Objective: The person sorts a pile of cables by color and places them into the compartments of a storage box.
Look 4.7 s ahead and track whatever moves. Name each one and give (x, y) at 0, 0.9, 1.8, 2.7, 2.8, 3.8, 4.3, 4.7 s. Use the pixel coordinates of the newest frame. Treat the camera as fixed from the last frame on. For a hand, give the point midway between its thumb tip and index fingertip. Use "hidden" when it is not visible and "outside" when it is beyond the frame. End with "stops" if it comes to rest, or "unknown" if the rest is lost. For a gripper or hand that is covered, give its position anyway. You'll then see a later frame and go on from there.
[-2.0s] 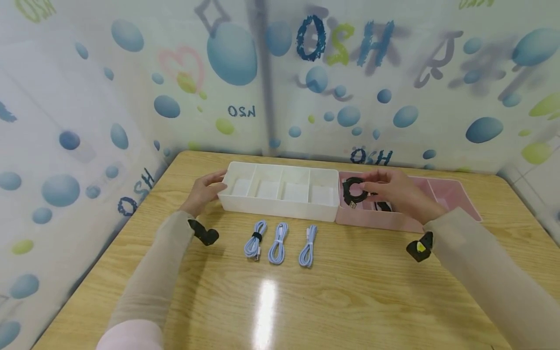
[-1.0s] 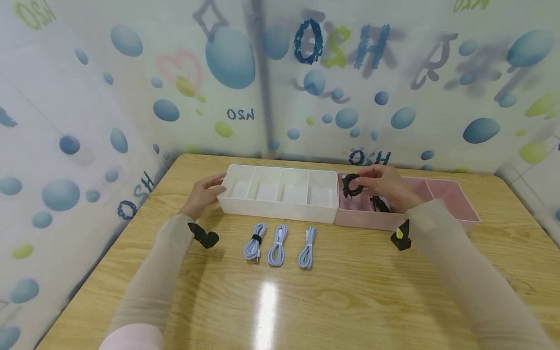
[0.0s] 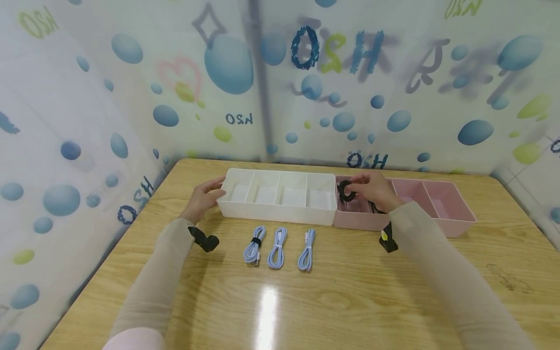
right hand: (343, 186) (342, 185) (339, 188) (341, 188) (341, 189) (334, 199) (325, 210) (315, 223)

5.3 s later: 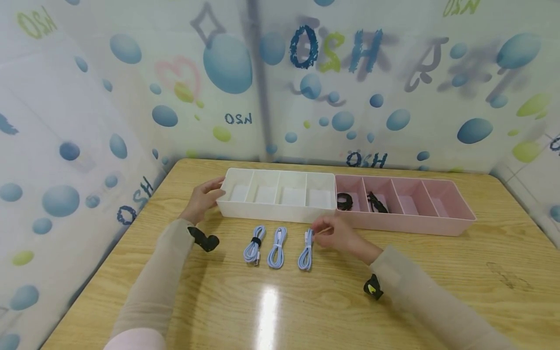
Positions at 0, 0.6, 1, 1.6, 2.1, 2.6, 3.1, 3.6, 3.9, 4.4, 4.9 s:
bundled light blue cable: (307, 250) (307, 250) (307, 249) (307, 249) (306, 249) (307, 250) (308, 249) (313, 248) (315, 247) (317, 239) (318, 225)
right hand: (307, 235) (306, 236) (305, 235) (305, 235) (304, 236) (304, 236) (305, 235) (307, 234) (308, 232) (308, 224) (308, 208)

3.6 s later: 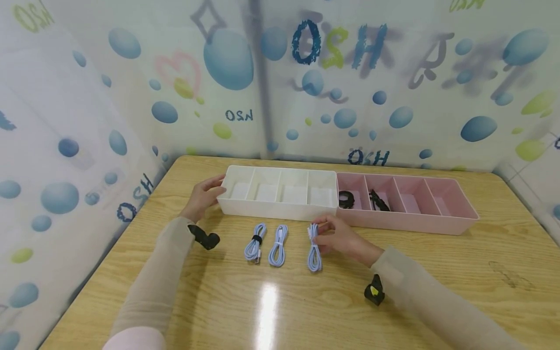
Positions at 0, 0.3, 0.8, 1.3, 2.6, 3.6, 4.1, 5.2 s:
bundled light blue cable: (314, 247) (316, 245) (318, 238) (320, 223) (320, 181) (318, 184) (318, 185) (312, 188)
right hand: (309, 232) (309, 230) (310, 223) (309, 207) (314, 167) (314, 171) (313, 174) (308, 177)

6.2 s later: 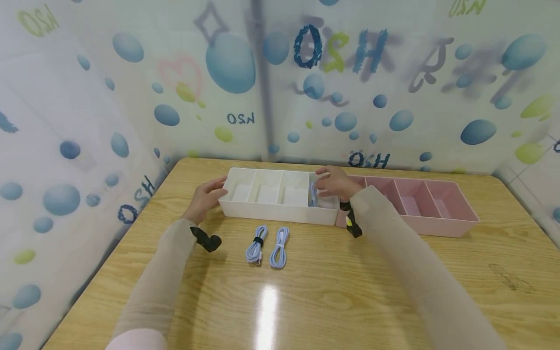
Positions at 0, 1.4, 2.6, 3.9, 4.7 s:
right hand: (311, 179) (302, 190) (284, 230) (276, 235) (277, 237)

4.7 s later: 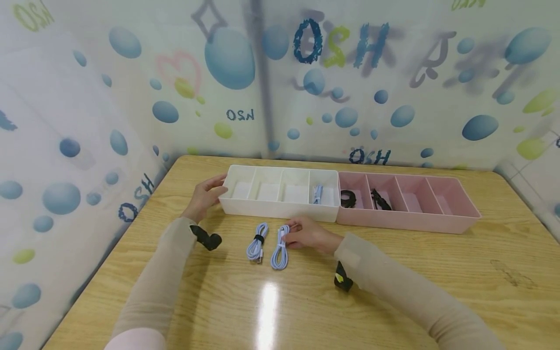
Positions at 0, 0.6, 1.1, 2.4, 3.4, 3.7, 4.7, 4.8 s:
bundled light blue cable: (281, 246) (283, 249) (284, 253) (294, 241) (292, 205) (291, 196) (295, 179) (295, 179)
right hand: (278, 235) (278, 236) (279, 241) (286, 228) (285, 193) (285, 183) (289, 167) (290, 167)

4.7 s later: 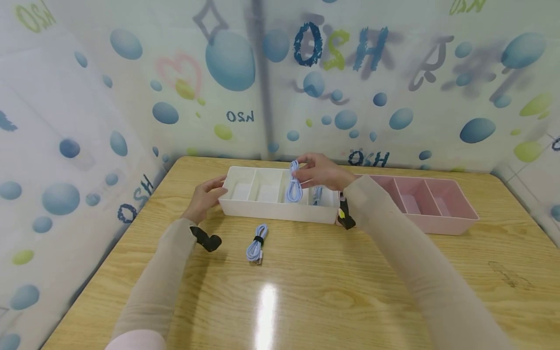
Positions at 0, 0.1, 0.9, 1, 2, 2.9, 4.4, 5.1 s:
bundled light blue cable: (295, 181) (295, 181) (295, 181) (295, 182) (289, 187) (287, 189) (293, 198) (293, 198)
right hand: (289, 169) (290, 168) (293, 170) (292, 170) (285, 176) (280, 181) stops

